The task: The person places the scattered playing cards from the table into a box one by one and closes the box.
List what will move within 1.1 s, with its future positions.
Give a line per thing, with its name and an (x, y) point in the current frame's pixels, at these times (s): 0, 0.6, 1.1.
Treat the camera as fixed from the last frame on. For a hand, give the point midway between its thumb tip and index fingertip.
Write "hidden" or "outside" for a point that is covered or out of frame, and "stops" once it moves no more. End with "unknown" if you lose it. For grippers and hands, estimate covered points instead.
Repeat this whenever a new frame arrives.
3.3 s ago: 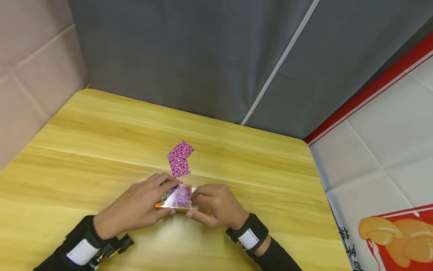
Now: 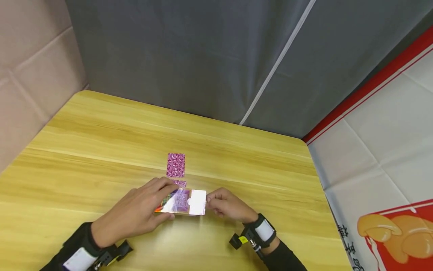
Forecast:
right hand: (214, 208) (200, 217) (190, 190)

